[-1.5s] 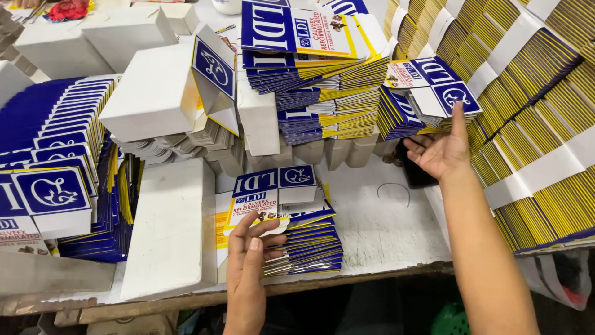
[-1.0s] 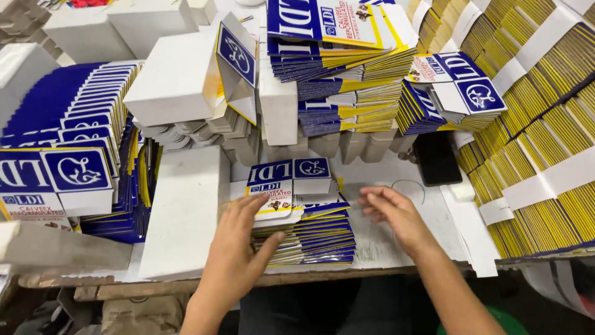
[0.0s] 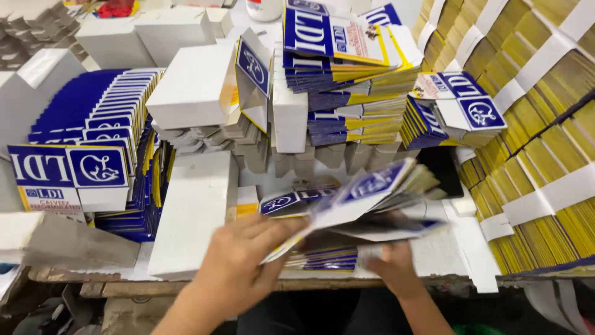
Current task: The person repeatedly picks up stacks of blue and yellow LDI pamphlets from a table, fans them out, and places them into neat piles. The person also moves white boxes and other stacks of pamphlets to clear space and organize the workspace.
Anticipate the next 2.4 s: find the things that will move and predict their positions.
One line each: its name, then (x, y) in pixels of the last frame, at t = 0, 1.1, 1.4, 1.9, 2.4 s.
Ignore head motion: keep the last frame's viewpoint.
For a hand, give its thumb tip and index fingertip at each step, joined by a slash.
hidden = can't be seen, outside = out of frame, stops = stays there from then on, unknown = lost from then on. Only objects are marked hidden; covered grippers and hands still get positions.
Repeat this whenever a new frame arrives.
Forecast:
bunch of blue and yellow LDI pamphlets: (358, 207) (443, 233) (443, 235) (445, 232) (450, 238)
left hand: (277, 257)/(301, 214) (445, 251)/(418, 189) (442, 240)/(425, 212) (444, 234)/(449, 212) (444, 243)/(427, 201)
right hand: (364, 245)/(361, 213) (460, 231)/(449, 212) (462, 229)/(444, 211) (462, 232)/(443, 216) (476, 232)/(452, 217)

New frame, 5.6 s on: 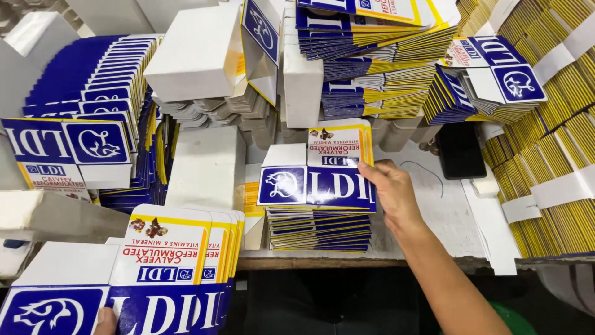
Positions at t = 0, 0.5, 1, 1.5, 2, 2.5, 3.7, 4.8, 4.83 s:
bunch of blue and yellow LDI pamphlets: hidden hidden (127, 288) (198, 280) (439, 249) (474, 221) (517, 238) (505, 71) (505, 71)
small fan of blue and yellow LDI pamphlets: (321, 177) (328, 170) (327, 167) (267, 213) hidden hidden hidden hidden hidden
right hand: (362, 166)/(358, 171) (378, 181)/(363, 177) (389, 184)/(368, 173) (321, 223)/(304, 216) (477, 246)/(506, 184) (533, 224)/(516, 215) (578, 243)/(541, 217) (481, 89)/(471, 98) (481, 88)/(470, 100)

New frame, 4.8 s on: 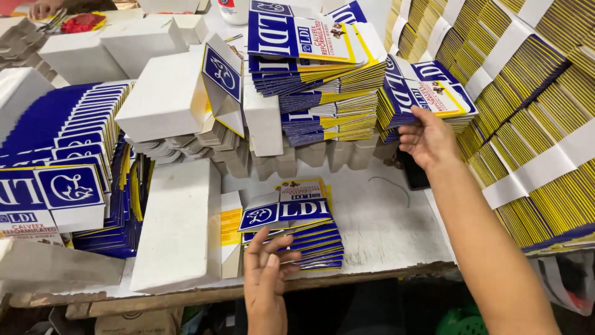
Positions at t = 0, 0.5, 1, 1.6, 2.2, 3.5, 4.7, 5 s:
second bunch of blue and yellow LDI pamphlets: (288, 214) (288, 214) (288, 214) (288, 214) (288, 214) (334, 232) (322, 214) (320, 218)
left hand: (273, 258)/(267, 230) (262, 265)/(257, 239) (247, 272)/(245, 248) (250, 278)/(246, 255) (310, 294)/(288, 220) (315, 249)/(308, 223) (324, 249)/(274, 209) (340, 239)/(299, 219)
right hand: (415, 108)/(408, 118) (427, 92)/(412, 131) (441, 106)/(437, 134) (455, 108)/(456, 136) (358, 196)/(346, 210) (368, 245)/(371, 224) (375, 206)/(371, 212) (367, 203)/(350, 191)

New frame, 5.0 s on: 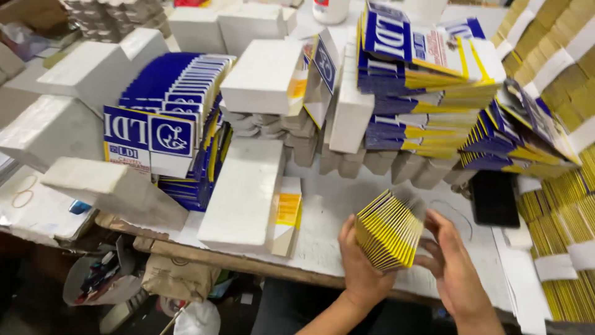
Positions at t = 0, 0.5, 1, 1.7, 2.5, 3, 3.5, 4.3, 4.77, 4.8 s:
second bunch of blue and yellow LDI pamphlets: (390, 230) (419, 242) (429, 238) (432, 235) (429, 232) (431, 231) (426, 226) (273, 211) (310, 205) (326, 204)
third bunch of blue and yellow LDI pamphlets: hidden hidden hidden hidden hidden hidden hidden (391, 230) (396, 220) (422, 214)
left hand: (403, 256)/(367, 224) (408, 234)/(389, 207) (401, 232)/(398, 184) (423, 217)/(419, 212) (433, 235)/(419, 211) (412, 237)/(425, 207) (418, 242)/(423, 196) (207, 246)/(208, 198) (269, 254)/(244, 210) (284, 252)/(256, 210)
right hand: (447, 230)/(425, 212) (417, 238)/(420, 198) (424, 238)/(424, 198) (429, 230)/(423, 199) (431, 231)/(424, 197) (432, 229)/(423, 197) (426, 235)/(434, 207) (318, 234)/(344, 223) (339, 274)/(341, 230) (348, 295)/(345, 238)

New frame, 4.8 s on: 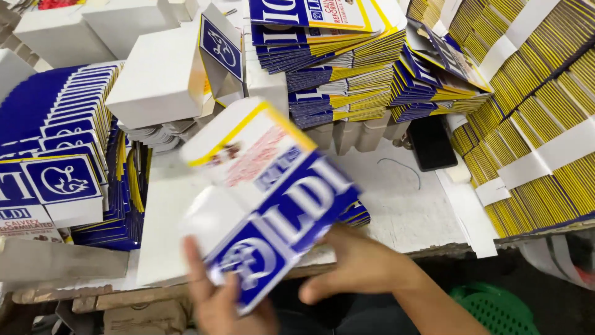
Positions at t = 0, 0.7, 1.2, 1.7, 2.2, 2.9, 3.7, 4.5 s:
second bunch of blue and yellow LDI pamphlets: (265, 205) (467, 202) (525, 86) (448, 56) (464, 53) (462, 58) stops
third bunch of blue and yellow LDI pamphlets: (349, 212) (349, 212) (349, 212) (349, 212) (349, 212) (326, 209) (326, 211) (334, 220)
left hand: (235, 270)/(193, 236) (387, 196)/(395, 194) (433, 140)/(423, 118) (268, 209)/(281, 189) (246, 235)/(259, 216) (327, 252)/(315, 228) (352, 225)/(315, 207) (332, 214)/(322, 176)
right hand: (308, 294)/(292, 235) (503, 232)/(467, 210) (573, 149)/(547, 132) (483, 71)/(469, 81) (507, 76)/(487, 86) (359, 183)/(354, 179) (382, 207)/(394, 180) (346, 197)/(334, 185)

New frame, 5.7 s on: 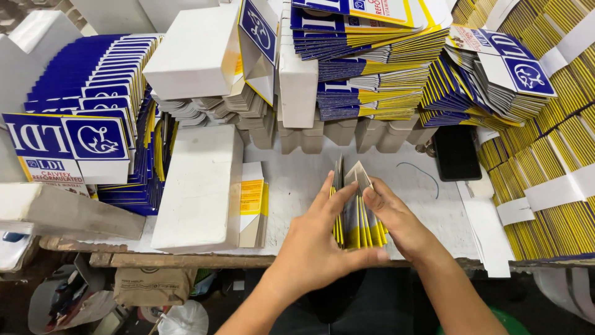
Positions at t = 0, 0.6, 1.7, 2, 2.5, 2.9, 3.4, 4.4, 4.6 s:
third bunch of blue and yellow LDI pamphlets: (358, 212) (333, 206) (356, 231) (365, 207) (454, 200) (542, 49) (483, 66) (457, 70) (457, 70)
single blue and yellow LDI pamphlet: hidden (371, 205) (342, 205) stops
left hand: (380, 252)/(354, 184) (350, 234)/(321, 205) (347, 256)/(314, 203) (356, 222)/(338, 207) (392, 230)/(391, 196) (331, 245)/(334, 224) (313, 256)/(318, 240) (273, 278)/(276, 259) (194, 275)/(195, 250)
right hand: (368, 188)/(349, 182) (378, 213)/(362, 189) (379, 236)/(386, 220) (386, 228)/(396, 213) (472, 241)/(481, 212) (571, 88)/(560, 87) (499, 80)/(488, 98) (444, 145)/(413, 160) (363, 178)/(351, 180)

